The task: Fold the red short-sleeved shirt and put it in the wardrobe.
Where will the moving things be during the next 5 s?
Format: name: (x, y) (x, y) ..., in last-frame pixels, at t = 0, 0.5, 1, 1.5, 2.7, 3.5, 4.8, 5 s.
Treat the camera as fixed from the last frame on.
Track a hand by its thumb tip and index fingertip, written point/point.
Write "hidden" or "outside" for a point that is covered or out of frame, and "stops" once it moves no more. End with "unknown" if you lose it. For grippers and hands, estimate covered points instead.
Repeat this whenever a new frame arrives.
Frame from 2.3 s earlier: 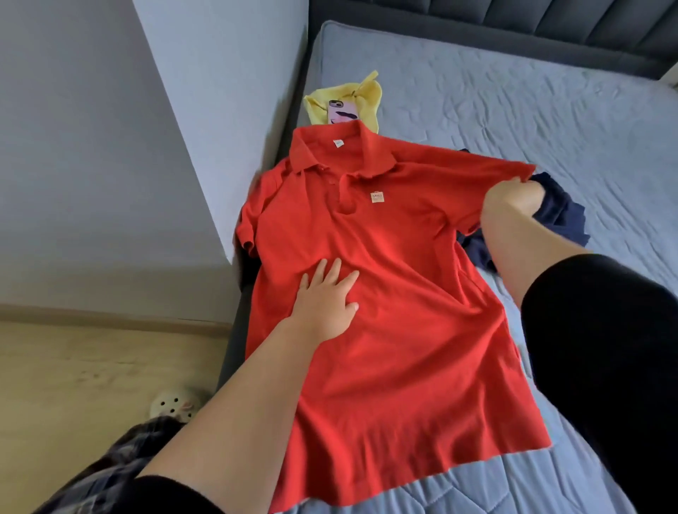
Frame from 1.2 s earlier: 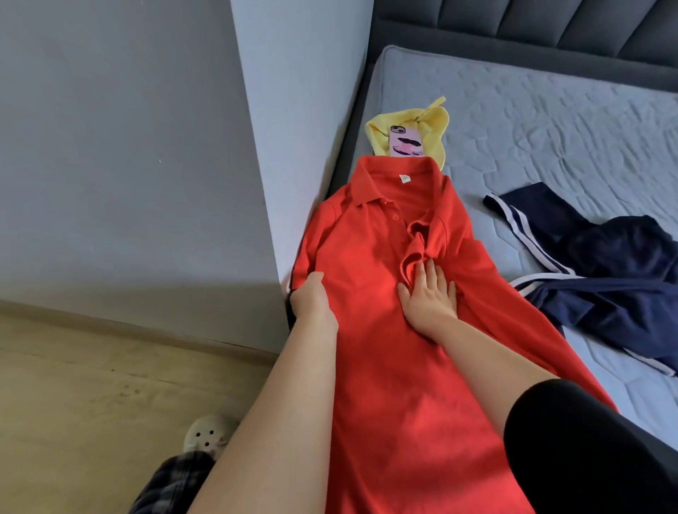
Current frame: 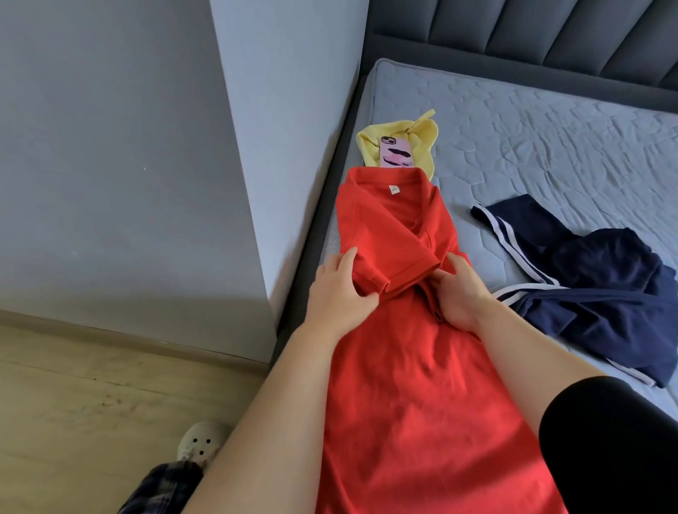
red short-sleeved polo shirt: (408, 350) (407, 351) (410, 352) (393, 320) (429, 414) (414, 398) (449, 428) (439, 426)
left hand: (377, 292)/(356, 248) (306, 292)/(309, 262) (370, 291)/(366, 294) (357, 212)/(330, 212) (372, 344)/(371, 334) (369, 305)/(344, 272) (381, 419)/(396, 402) outside/(380, 511)
right hand: (436, 261)/(408, 272) (405, 234)/(402, 240) (412, 267)/(421, 276) (430, 214)/(431, 228) (475, 335)/(493, 322) (445, 301)/(466, 277) (527, 398)/(511, 386) (517, 500)/(495, 471)

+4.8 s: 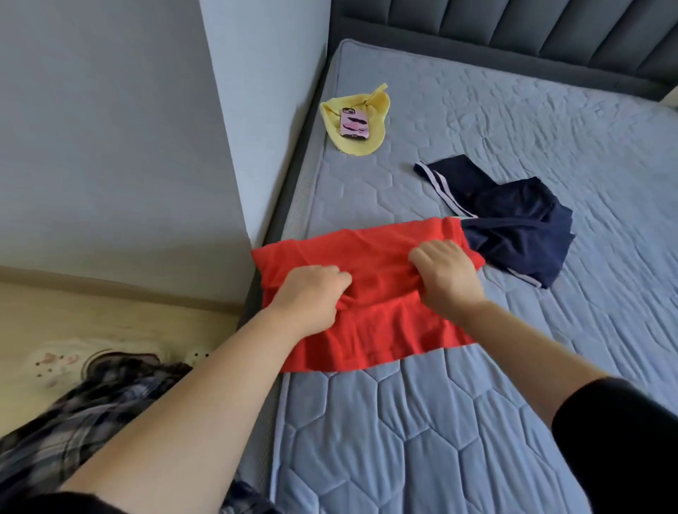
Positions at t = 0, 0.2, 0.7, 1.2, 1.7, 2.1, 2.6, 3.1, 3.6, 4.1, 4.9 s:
red short-sleeved polo shirt: (376, 297) (373, 304) (369, 307) (372, 305) (372, 305) (373, 299) (368, 309) (368, 306) (372, 300) (315, 315) (329, 314)
left hand: (330, 294)/(341, 284) (337, 360)/(330, 354) (356, 308)/(344, 274) (359, 300)/(349, 269) (358, 299)/(348, 268) (378, 298)/(366, 265) (361, 319)/(356, 282) (331, 291)/(313, 261) (346, 275)/(356, 274) (301, 291)/(277, 283) (324, 291)/(303, 256)
right hand: (427, 272)/(418, 266) (428, 352)/(413, 333) (385, 287)/(387, 261) (445, 264)/(461, 286) (437, 262)/(452, 278) (447, 256)/(457, 270) (430, 269)/(442, 249) (437, 268)/(459, 279) (410, 255)/(417, 255) (326, 306)/(311, 293) (356, 256)/(365, 257)

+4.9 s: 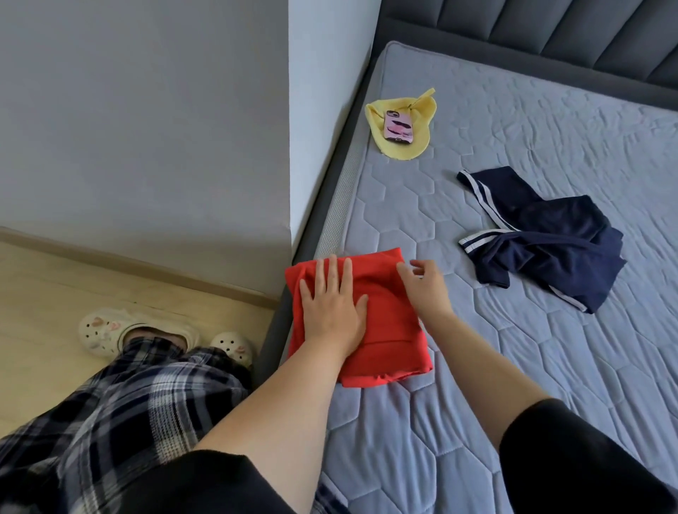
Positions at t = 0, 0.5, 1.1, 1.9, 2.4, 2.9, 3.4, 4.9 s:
red short-sleeved polo shirt: (366, 318) (364, 319) (393, 336) (387, 325) (402, 308) (399, 324) (399, 330) (375, 282)
left hand: (363, 294)/(345, 258) (355, 306)/(341, 272) (368, 270)/(344, 247) (347, 282)/(326, 285) (371, 300)/(359, 282) (387, 390)/(380, 365) (347, 364)/(357, 375) (331, 240)/(342, 235)
right hand: (398, 262)/(405, 264) (377, 254)/(386, 276) (445, 340)/(412, 312) (382, 377)/(390, 334) (439, 342)/(422, 319) (407, 378)/(429, 369) (445, 342)/(451, 344) (381, 253)/(382, 252)

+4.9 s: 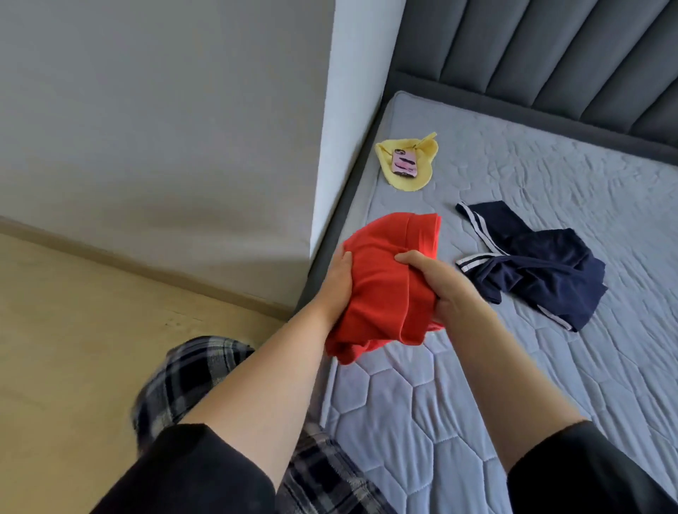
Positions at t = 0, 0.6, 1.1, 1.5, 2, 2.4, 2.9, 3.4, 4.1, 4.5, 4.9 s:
red short-sleeved polo shirt: (383, 284) outside hidden hidden hidden hidden hidden hidden hidden hidden hidden
left hand: (349, 248)/(357, 246) outside unknown
right hand: (390, 258)/(390, 260) outside unknown

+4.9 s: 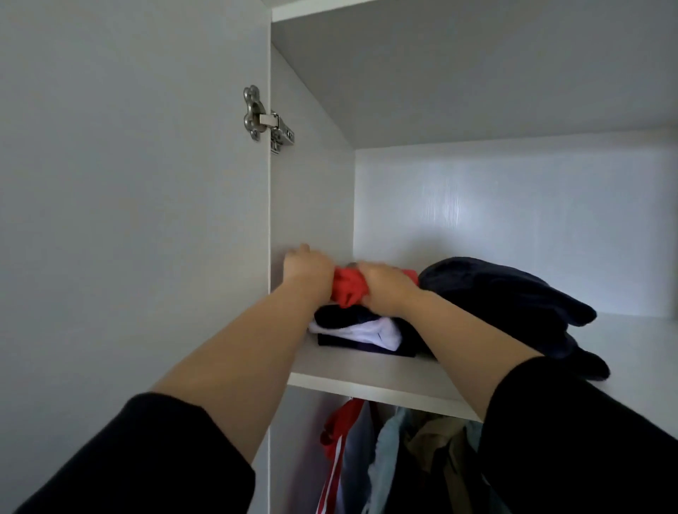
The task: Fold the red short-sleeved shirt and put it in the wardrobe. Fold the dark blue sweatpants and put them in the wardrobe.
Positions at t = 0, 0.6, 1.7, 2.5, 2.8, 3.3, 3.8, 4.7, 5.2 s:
red short-sleeved polo shirt: (352, 286) (360, 301) (406, 397) hidden hidden hidden hidden hidden hidden
left hand: (318, 276)/(319, 262) (358, 298)/(352, 285) unknown
right hand: (361, 290)/(357, 276) (377, 291)/(384, 278) unknown

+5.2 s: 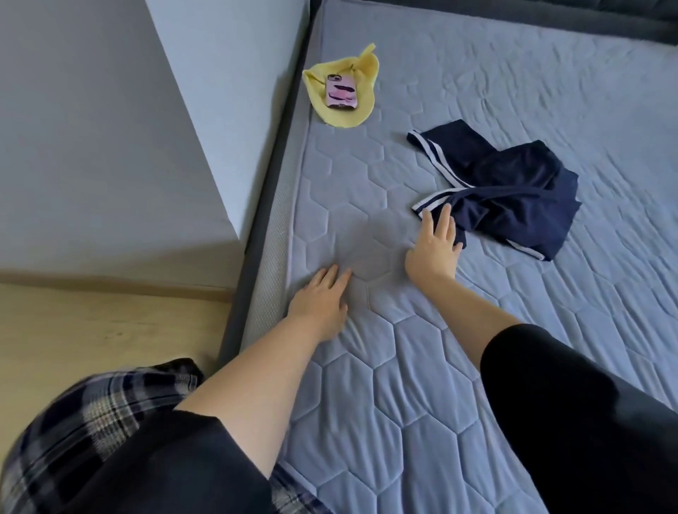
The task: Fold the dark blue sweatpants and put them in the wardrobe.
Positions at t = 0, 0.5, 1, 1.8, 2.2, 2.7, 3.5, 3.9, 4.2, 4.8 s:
dark blue sweatpants with white stripes: (503, 191) (504, 196) (464, 229) (389, 243) (383, 259) (376, 262) stops
left hand: (344, 298)/(345, 262) (320, 265)/(327, 256) (315, 312)/(323, 313) (270, 283)/(276, 287) (272, 272)/(263, 263) (274, 279)/(279, 285) (254, 258)/(271, 259) (289, 272)/(295, 273) (310, 298)/(308, 275) (289, 297)/(295, 281)
right hand: (424, 253)/(430, 210) (405, 261)/(402, 263) (379, 278)/(403, 276) (332, 276)/(330, 284) (376, 302)/(390, 283) (372, 280)/(408, 260) (320, 294)/(327, 275) (323, 305)/(309, 301) (327, 312)/(312, 294) (314, 319)/(307, 280)

